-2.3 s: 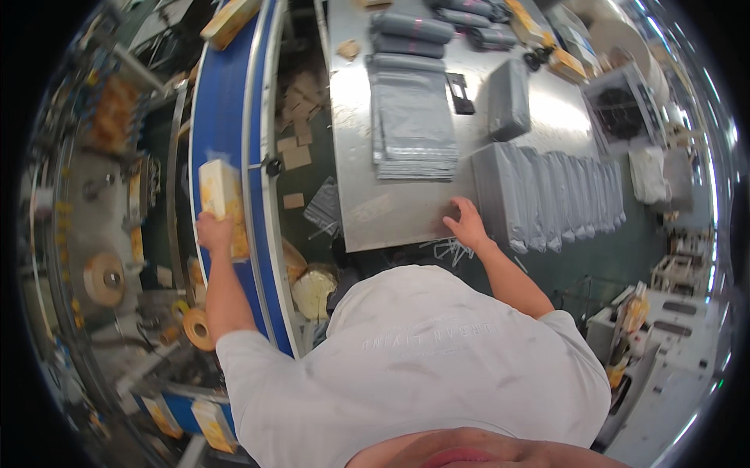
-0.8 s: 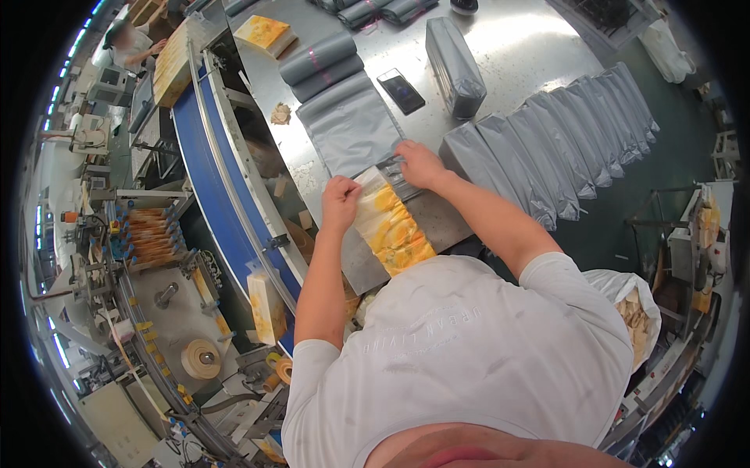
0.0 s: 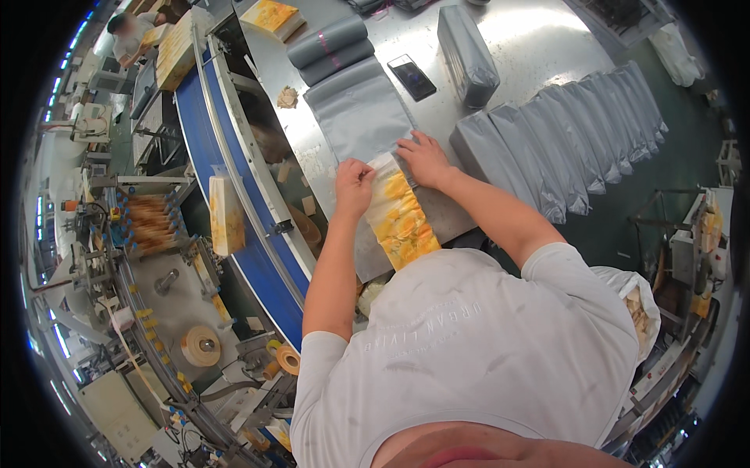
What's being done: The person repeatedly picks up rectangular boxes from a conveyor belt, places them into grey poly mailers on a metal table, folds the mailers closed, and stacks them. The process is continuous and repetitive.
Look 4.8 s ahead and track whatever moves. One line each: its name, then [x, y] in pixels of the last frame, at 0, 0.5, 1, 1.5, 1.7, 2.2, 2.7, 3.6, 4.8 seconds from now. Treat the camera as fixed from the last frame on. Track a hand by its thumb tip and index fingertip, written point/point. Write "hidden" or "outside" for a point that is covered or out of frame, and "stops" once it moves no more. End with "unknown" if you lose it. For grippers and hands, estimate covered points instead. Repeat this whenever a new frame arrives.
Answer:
yellow floral tissue box: [398, 216] [401, 212] [395, 203] [415, 245] hidden hidden hidden hidden hidden
grey poly mailer: [363, 123] [356, 109] [346, 118] [394, 183] [379, 147] [383, 151] [397, 170] [394, 170] [392, 175]
left hand: [372, 174]/[369, 170] [388, 165]/[365, 150] [355, 177]/[345, 166] [390, 246]/[388, 244] [381, 231]/[377, 231] [384, 235]/[385, 233] [422, 221]/[397, 202] [386, 253]/[393, 240] [386, 255]/[388, 250]
right hand: [414, 162]/[401, 151] [413, 169]/[395, 148] [407, 154]/[408, 152] [448, 233]/[448, 230] [447, 221]/[448, 218] [391, 236]/[390, 231] [432, 254]/[433, 253] [465, 229]/[453, 215] [452, 241]/[436, 235]

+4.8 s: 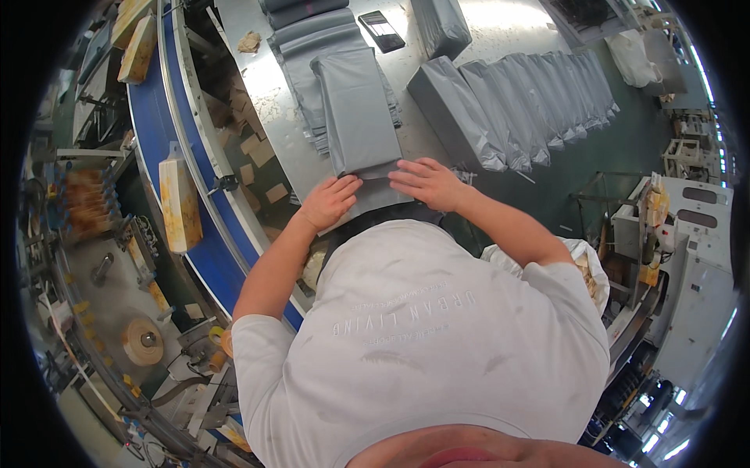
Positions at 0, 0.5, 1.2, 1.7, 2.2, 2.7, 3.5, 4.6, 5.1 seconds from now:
grey poly mailer: [357, 117] [355, 112] [351, 118] [349, 103] [349, 104] [431, 127] [401, 136] [575, 91] [538, 91]
row of filled grey mailers: [498, 108] [498, 108] [498, 108] [498, 108] [498, 108] [507, 108] [498, 109] [620, 84] [594, 87]
left hand: [347, 203]/[349, 198] [326, 198]/[328, 195] [318, 200]/[324, 195] [329, 150]/[330, 159] [360, 164]/[344, 148] [433, 157]/[410, 122] [398, 145]/[387, 136] [564, 98]/[548, 92] [541, 87]/[526, 87]
right hand: [419, 185]/[404, 178] [408, 188]/[391, 183] [405, 185]/[395, 186] [394, 137]/[398, 144] [379, 143]/[391, 129] [503, 155]/[519, 142] [532, 112]/[539, 99] [655, 85]/[640, 79] [614, 83]/[599, 83]

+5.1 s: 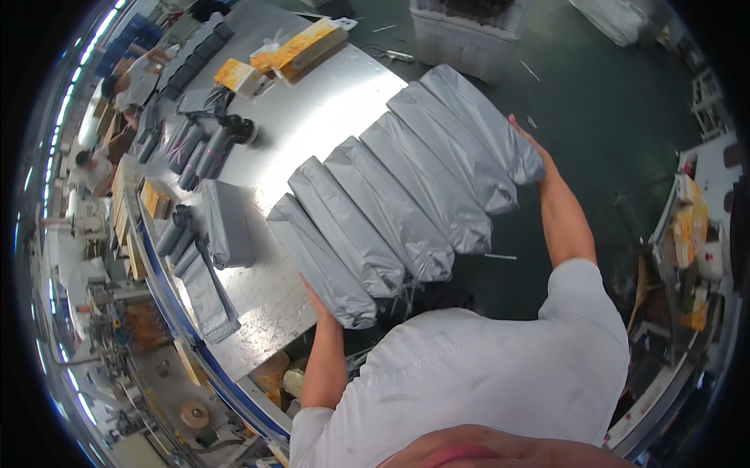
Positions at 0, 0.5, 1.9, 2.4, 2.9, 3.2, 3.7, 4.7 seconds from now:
grey poly mailer: [320, 260] [348, 241] stops
row of filled grey mailers: [422, 181] [406, 193] stops
yellow floral tissue box: hidden hidden hidden hidden hidden hidden outside [161, 378]
left hand: [298, 270]/[317, 253] [348, 310]/[336, 301] [313, 411]/[317, 412] [224, 341]/[214, 332] [237, 343]/[224, 327] [234, 340]/[221, 324] [232, 334]/[221, 320] [177, 378]/[167, 372]
right hand: [510, 112]/[487, 128] [522, 214]/[517, 216] [249, 318]/[242, 317] [205, 270]/[199, 251] [198, 284]/[191, 257] [199, 279]/[189, 255] [244, 292]/[237, 268] [236, 332]/[225, 315]

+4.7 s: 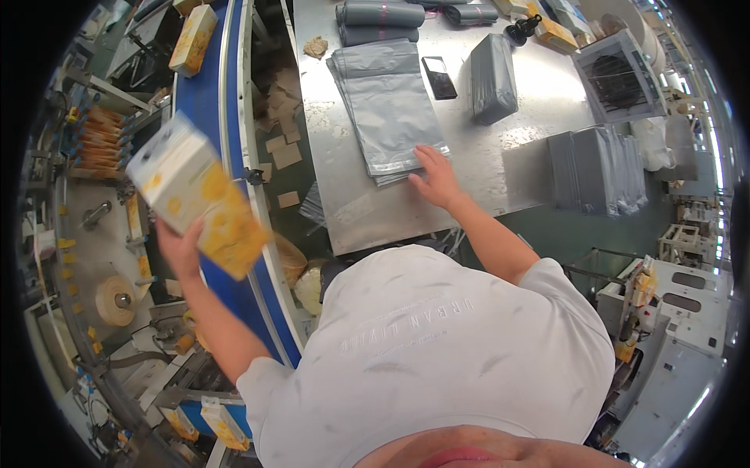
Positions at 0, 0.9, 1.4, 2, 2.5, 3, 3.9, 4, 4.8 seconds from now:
yellow floral tissue box: [199, 199] [424, 197] [421, 196] [403, 191] [411, 220] hidden hidden hidden hidden
grey poly mailer: [391, 119] [394, 101] [398, 97] [389, 98] [400, 154] [404, 128] [406, 145] [410, 145] [400, 120]
left hand: [203, 219]/[175, 200] [389, 158]/[386, 138] [406, 166]/[398, 144] [374, 162]/[366, 152] [373, 222]/[371, 223] [376, 210]/[375, 210] [404, 207]/[392, 182] [396, 213]/[403, 188] [380, 163]/[375, 178]
right hand: [413, 177]/[416, 148] [420, 157]/[411, 144] [428, 161]/[418, 131] [424, 150]/[424, 149] [440, 215]/[437, 216] [387, 206]/[384, 198] [508, 294]/[507, 287] [504, 271]/[503, 264] [438, 155]/[437, 157]

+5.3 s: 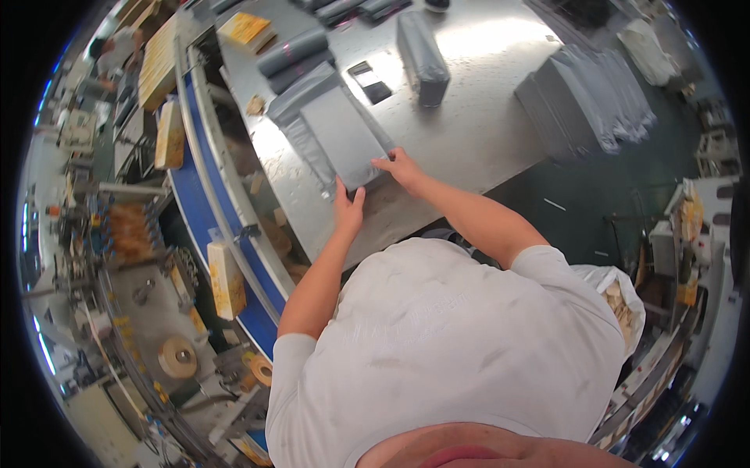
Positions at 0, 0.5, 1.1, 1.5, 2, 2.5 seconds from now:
grey poly mailer: [345, 138] [522, 113] [531, 119] stops
yellow floral tissue box: hidden hidden [254, 334] [235, 295] [216, 237] [376, 193]
left hand: [363, 189]/[338, 174] [369, 222]/[367, 212] [290, 284]/[278, 279] [255, 302]/[233, 296] [230, 247]/[212, 249] [348, 169]/[317, 164]
right hand: [374, 162]/[383, 156] [536, 157]/[550, 141] [373, 177]/[366, 161] [385, 180]/[378, 158] [379, 174]/[378, 155] [377, 167]/[375, 153]

